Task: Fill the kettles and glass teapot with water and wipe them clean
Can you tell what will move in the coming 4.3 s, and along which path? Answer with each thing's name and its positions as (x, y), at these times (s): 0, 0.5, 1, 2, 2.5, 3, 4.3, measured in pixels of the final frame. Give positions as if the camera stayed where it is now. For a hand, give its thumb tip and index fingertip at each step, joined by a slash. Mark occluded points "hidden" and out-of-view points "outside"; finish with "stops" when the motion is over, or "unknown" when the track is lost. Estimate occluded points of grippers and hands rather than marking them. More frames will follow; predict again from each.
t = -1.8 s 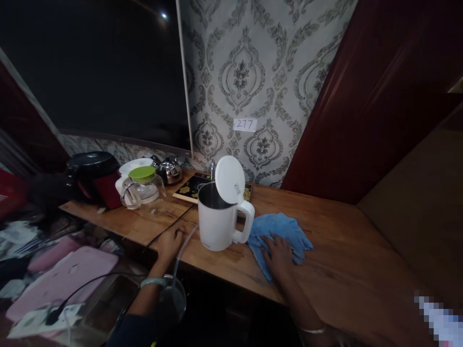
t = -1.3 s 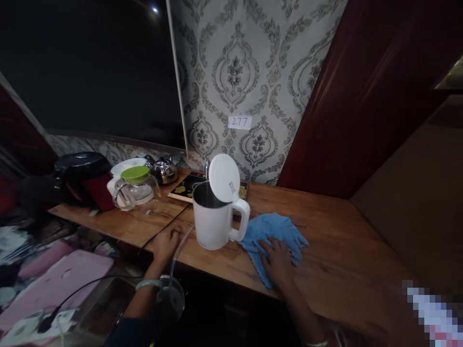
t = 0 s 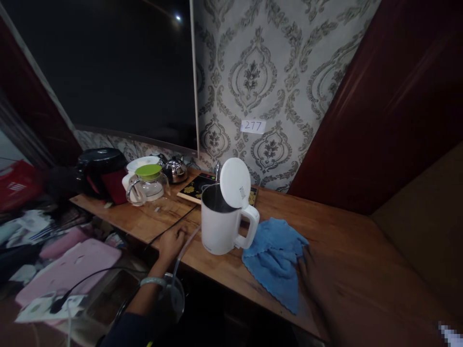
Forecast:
left hand: (181, 232)/(186, 233) (181, 234)/(186, 234) (180, 234)/(186, 232) (191, 233)/(189, 234) (192, 234)/(190, 234) (190, 232)/(189, 233) (188, 230)/(187, 233)
right hand: (299, 258)/(300, 247) (315, 261)/(312, 260) unknown

